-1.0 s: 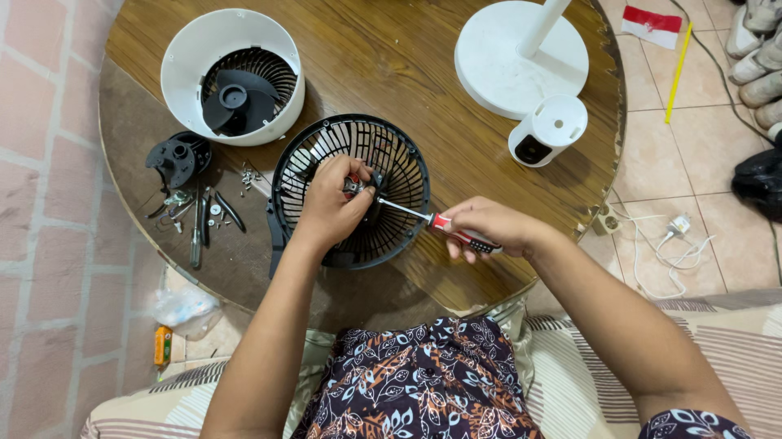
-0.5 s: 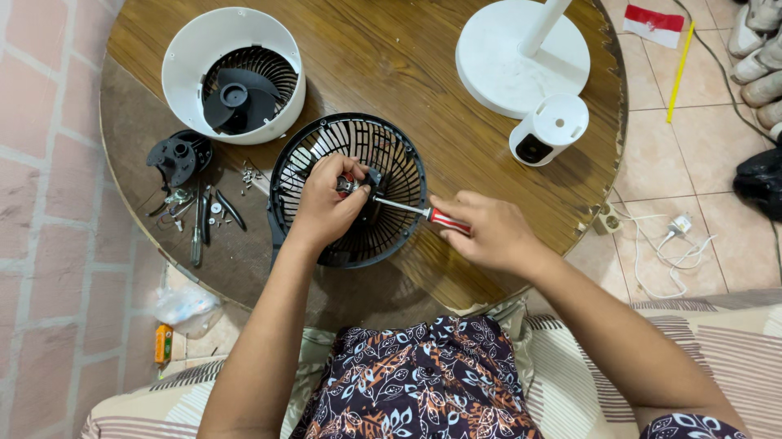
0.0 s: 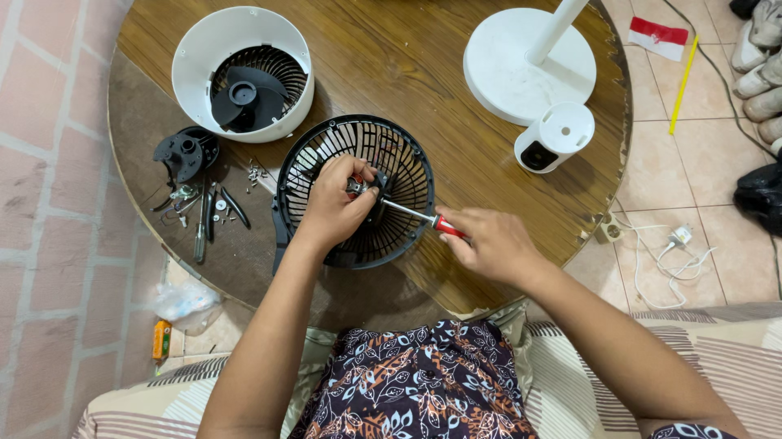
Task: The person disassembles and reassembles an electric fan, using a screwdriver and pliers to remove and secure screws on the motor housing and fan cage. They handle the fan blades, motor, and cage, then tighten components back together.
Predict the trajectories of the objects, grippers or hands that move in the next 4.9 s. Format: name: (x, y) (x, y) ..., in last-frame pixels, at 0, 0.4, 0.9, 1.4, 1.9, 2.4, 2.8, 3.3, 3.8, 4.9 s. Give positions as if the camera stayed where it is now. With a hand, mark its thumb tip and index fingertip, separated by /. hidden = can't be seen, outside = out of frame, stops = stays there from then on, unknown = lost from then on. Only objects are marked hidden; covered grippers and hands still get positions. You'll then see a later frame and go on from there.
right hand: (447, 238)/(439, 212) (455, 241)/(436, 224) (453, 236)/(437, 213) (440, 240)/(425, 236) (445, 235)/(434, 224) (446, 231)/(433, 210) (454, 221)/(436, 227) (450, 231)/(445, 198) (456, 227)/(434, 211) (454, 230)/(446, 210)

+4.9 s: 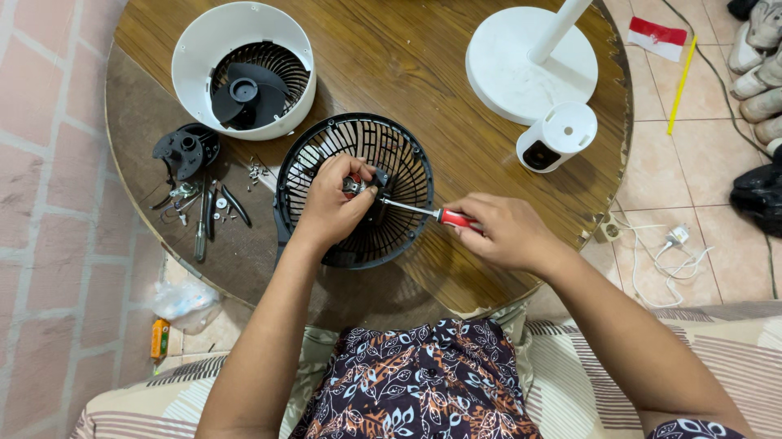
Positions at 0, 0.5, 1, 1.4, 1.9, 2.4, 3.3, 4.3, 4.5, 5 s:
right hand: (458, 231)/(449, 210) (455, 225)/(452, 209) (456, 228)/(456, 199) (459, 219)/(458, 207) (458, 226)/(456, 210) (459, 226)/(460, 208) (457, 220)/(466, 205) (462, 231)/(460, 215) (460, 229)/(463, 204) (457, 224)/(466, 209)

